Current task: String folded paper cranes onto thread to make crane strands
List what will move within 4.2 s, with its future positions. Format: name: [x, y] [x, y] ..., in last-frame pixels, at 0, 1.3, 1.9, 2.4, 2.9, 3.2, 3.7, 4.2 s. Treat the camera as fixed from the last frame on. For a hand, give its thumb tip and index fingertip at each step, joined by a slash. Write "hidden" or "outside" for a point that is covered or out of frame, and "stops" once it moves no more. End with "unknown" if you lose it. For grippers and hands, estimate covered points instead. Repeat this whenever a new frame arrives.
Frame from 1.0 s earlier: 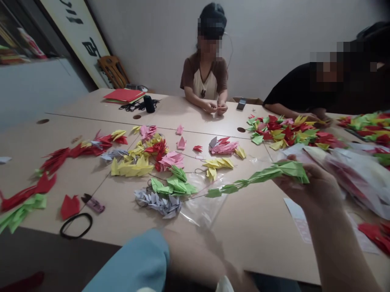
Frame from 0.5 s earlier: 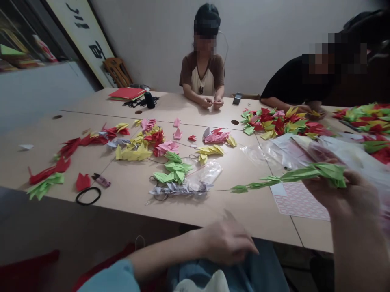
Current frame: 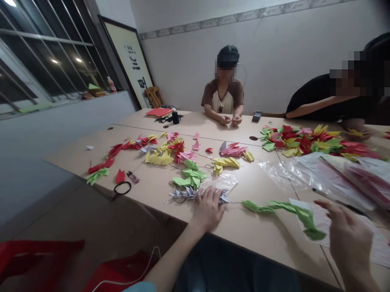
long green paper crane strand: [286, 209] [292, 215] [276, 204] [299, 213] [307, 208] [315, 205] [283, 190] [265, 200]
grey paper crane strand: [195, 195] [194, 193] [200, 193] [196, 176] [176, 173] [177, 168] stops
bunch of green paper cranes: [191, 175] [191, 175] [191, 175] [191, 175] [191, 175] [192, 169] [189, 163] [189, 163]
left hand: [224, 204]/[223, 190] [220, 198]/[222, 197] [221, 198]/[223, 197] [197, 174]/[194, 174] [178, 153]/[171, 153] [204, 189]/[206, 180] [247, 180]/[246, 174] [282, 182]/[275, 188]
right hand: [323, 201]/[315, 201] [246, 207]/[241, 209] [281, 199]/[277, 199] [319, 180]/[315, 185] [337, 166]/[334, 169] [344, 156]/[347, 159] [306, 157]/[304, 160] [286, 167]/[283, 168]

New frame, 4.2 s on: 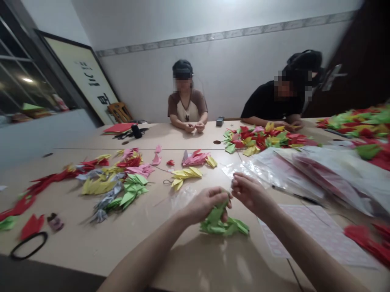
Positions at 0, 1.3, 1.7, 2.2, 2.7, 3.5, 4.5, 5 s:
long green paper crane strand: [219, 221] [201, 223] [196, 197] [205, 189] [212, 196] [206, 197] stops
left hand: [228, 195]/[227, 202] [213, 208]/[226, 223] [189, 173]/[194, 174] [186, 171]/[192, 169] [175, 163]/[179, 165] [157, 184]/[152, 170] outside/[312, 279] outside
right hand: [231, 175]/[232, 175] [275, 160]/[282, 160] [234, 179]/[235, 173] [210, 211]/[209, 211] [226, 206]/[226, 206] [228, 204]/[223, 193] [221, 199]/[218, 199] [220, 208]/[217, 193]

